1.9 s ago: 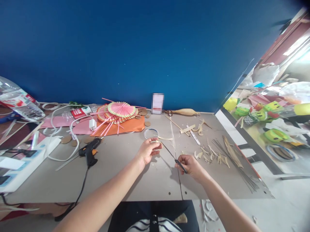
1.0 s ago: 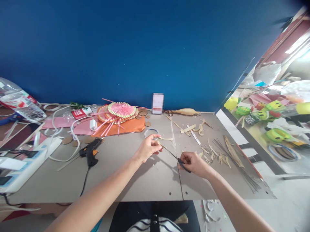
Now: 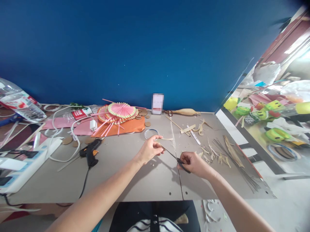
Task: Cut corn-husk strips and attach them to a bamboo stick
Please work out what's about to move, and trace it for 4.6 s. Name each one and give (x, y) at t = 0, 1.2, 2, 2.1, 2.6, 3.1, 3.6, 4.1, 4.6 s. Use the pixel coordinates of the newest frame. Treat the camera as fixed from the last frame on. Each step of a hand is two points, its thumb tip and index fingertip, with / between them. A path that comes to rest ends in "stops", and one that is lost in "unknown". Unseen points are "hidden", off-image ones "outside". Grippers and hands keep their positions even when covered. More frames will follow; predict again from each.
black-handled scissors: (178, 160) (177, 160) (177, 161) (177, 161) (178, 160) (180, 147) (174, 146) (175, 145) (169, 159)
small corn-husk piece: (159, 144) (159, 143) (161, 147) (161, 147) (161, 147) (168, 151) (166, 155) (158, 141) (156, 138)
left hand: (164, 149)/(163, 138) (162, 145)/(161, 147) (162, 146)/(161, 148) (162, 146)/(161, 148) (163, 146)/(161, 148) (165, 149)/(164, 149) (166, 150)/(168, 151) (160, 143)/(159, 144) (157, 140)/(156, 141)
right hand: (178, 166)/(185, 165) (177, 166)/(185, 165) (176, 168)/(183, 167) (176, 168)/(183, 167) (177, 166)/(184, 166) (173, 153)/(175, 150) (168, 154)/(174, 149) (171, 149)/(173, 150) (167, 165)/(171, 163)

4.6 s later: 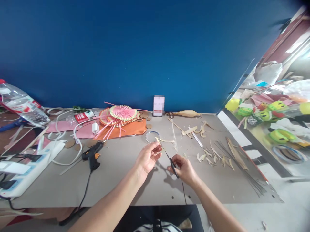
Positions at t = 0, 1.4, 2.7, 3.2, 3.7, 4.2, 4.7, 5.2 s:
black-handled scissors: (171, 162) (172, 162) (169, 172) stops
bamboo stick: (176, 126) (176, 126) (176, 126) (176, 125) (175, 117) (166, 134) (165, 137) (163, 138)
thin curved corn-husk strip: (167, 141) (158, 145) (162, 147) (161, 144) (161, 138) (164, 140) (167, 142) (165, 147)
wide corn-husk piece: (189, 131) (189, 131) (189, 131) (192, 128) (190, 132) (187, 140) stops
left hand: (159, 143)/(158, 144) (163, 148)/(163, 149) (163, 148)/(163, 150) (161, 146)/(161, 149) (161, 139)/(160, 141) (165, 139)/(165, 141) (166, 144)/(166, 145) (165, 144)/(165, 146)
right hand: (169, 168)/(173, 166) (170, 169)/(178, 168) (174, 185)/(173, 175) (183, 127)/(182, 128) (178, 124)/(176, 123) (171, 139)/(169, 143) (167, 141)/(167, 146) (166, 142)/(168, 147)

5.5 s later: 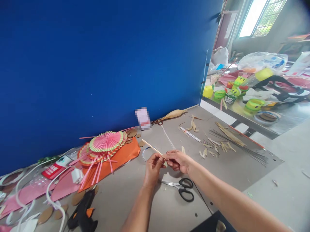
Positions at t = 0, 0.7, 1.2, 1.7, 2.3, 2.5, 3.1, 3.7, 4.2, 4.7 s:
bamboo stick: (160, 153) (160, 149) (158, 154) (168, 139) (170, 145) (168, 147) (171, 144) (160, 155) (162, 156) (168, 140)
thin curved corn-husk strip: (164, 162) (158, 152) (164, 162) (160, 153) (163, 162) (164, 160) (162, 156) (163, 162) (165, 162) (158, 153)
left hand: (163, 157)/(164, 160) (157, 156)/(158, 157) (160, 157)/(160, 159) (159, 156)/(160, 158) (165, 161)/(162, 155) (164, 159)/(164, 159) (161, 157)/(162, 160) (162, 158)/(163, 160) (164, 160)/(164, 163) (158, 156)/(158, 159)
right hand: (164, 155)/(169, 159) (164, 150)/(166, 156) (160, 155)/(167, 161) (171, 142)/(172, 147) (167, 153)/(168, 156) (166, 155)/(167, 157) (169, 146)/(169, 152) (163, 155)/(165, 164) (164, 157)/(170, 166) (170, 139)/(171, 147)

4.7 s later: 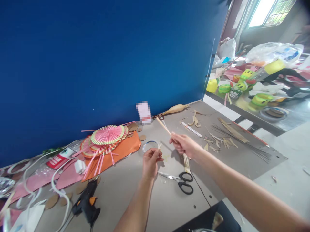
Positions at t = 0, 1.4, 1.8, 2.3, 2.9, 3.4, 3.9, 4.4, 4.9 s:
bamboo stick: (170, 134) (159, 149) (162, 147) (162, 145) (170, 134) (159, 148) (165, 141) (172, 142) (209, 134)
thin curved corn-husk strip: (160, 147) (164, 157) (165, 155) (159, 147) (158, 145) (162, 155) (164, 154) (162, 150) (164, 151)
right hand: (172, 133)/(173, 141) (162, 148)/(168, 154) (165, 148)/(168, 154) (165, 142)/(168, 151) (170, 134)/(173, 143) (160, 148)/(164, 157) (169, 139)/(173, 148) (165, 146)/(169, 148) (202, 139)/(205, 142)

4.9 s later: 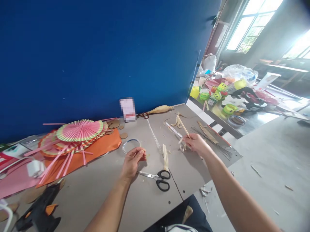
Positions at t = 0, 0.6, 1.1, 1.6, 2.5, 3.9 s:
black-handled scissors: (157, 178) (157, 178) (157, 178) (157, 178) (157, 178) (158, 164)
bamboo stick: (187, 133) (190, 124) (163, 140) stops
narrow pale corn-husk strip: hidden hidden (165, 125) (158, 119) (131, 142) (134, 144)
left hand: (143, 151)/(145, 152) (143, 150)/(145, 152) (143, 150)/(145, 152) (144, 149)/(147, 149) (138, 146)/(140, 147) (139, 146)/(137, 143)
right hand: (181, 139)/(184, 141) (187, 130)/(186, 131) (164, 130)/(165, 130) (160, 123)/(159, 124) (161, 155)/(161, 154) (159, 172)/(165, 168)

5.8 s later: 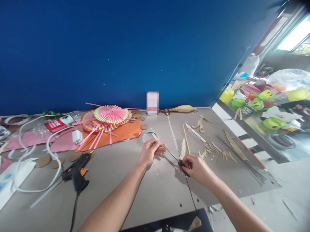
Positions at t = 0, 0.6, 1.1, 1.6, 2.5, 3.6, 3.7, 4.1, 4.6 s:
left hand: (160, 141)/(162, 144) (161, 142)/(163, 145) (161, 142)/(163, 145) (161, 142)/(163, 145) (162, 143)/(165, 146) (162, 144)/(163, 148) (162, 144)/(164, 148) (163, 144)/(164, 150) (165, 147)/(163, 151)

